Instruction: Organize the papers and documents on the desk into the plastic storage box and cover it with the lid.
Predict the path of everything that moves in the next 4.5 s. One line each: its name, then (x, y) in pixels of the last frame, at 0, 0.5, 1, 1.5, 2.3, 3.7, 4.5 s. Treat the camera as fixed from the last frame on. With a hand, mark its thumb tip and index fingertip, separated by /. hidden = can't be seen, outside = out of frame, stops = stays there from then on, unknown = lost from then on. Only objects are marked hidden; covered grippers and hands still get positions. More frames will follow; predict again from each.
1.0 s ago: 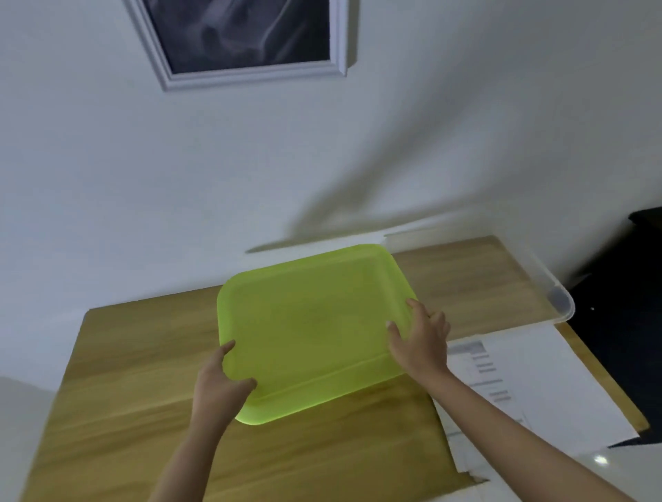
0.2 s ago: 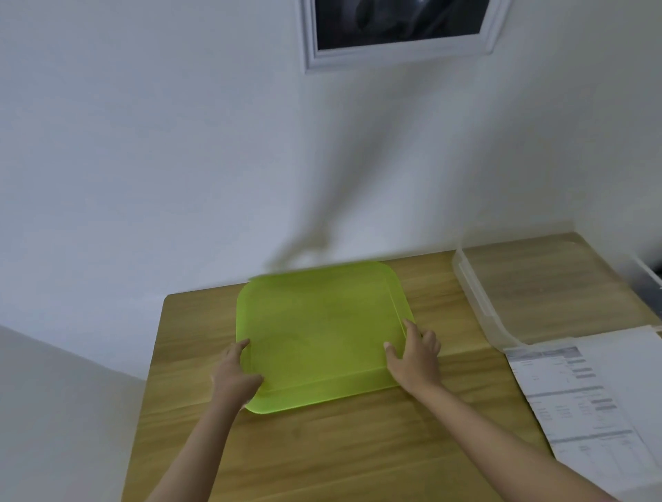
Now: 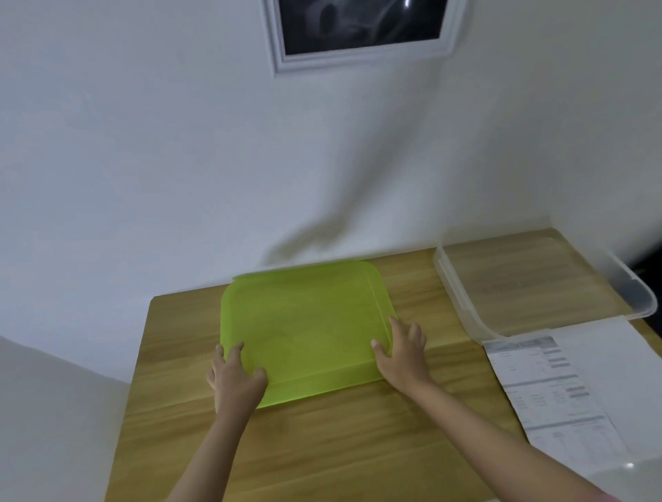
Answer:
stack of white papers with printed form: (586, 393) (586, 393) (586, 393) (588, 388) (599, 391) (612, 303) (515, 282)
left hand: (260, 372)/(242, 343) (452, 417)/(441, 391) (556, 446)/(531, 419) (550, 441)/(541, 423) (583, 453)/(537, 403) (595, 340)/(565, 296) (489, 299)/(486, 278)
right hand: (375, 340)/(392, 318) (546, 447)/(561, 425) (608, 456)/(617, 447) (609, 458)/(619, 446) (646, 443)/outside outside (552, 308)/(571, 306)

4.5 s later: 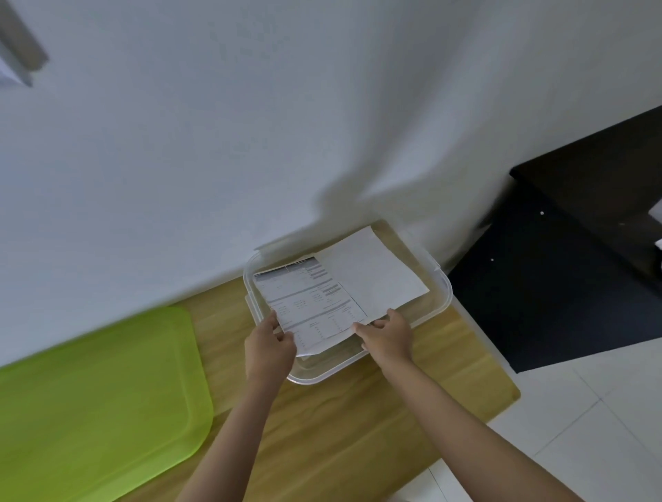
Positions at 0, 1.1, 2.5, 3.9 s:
green plastic lid: (95, 412) (95, 412) (139, 372) (346, 290)
left hand: (285, 336)/(286, 309) (152, 464)/(132, 450) (31, 474)/outside (297, 340)/(263, 324)
right hand: (355, 325)/(380, 313) (223, 418)/(228, 377) (209, 344)/(221, 316) (406, 264)/(415, 248)

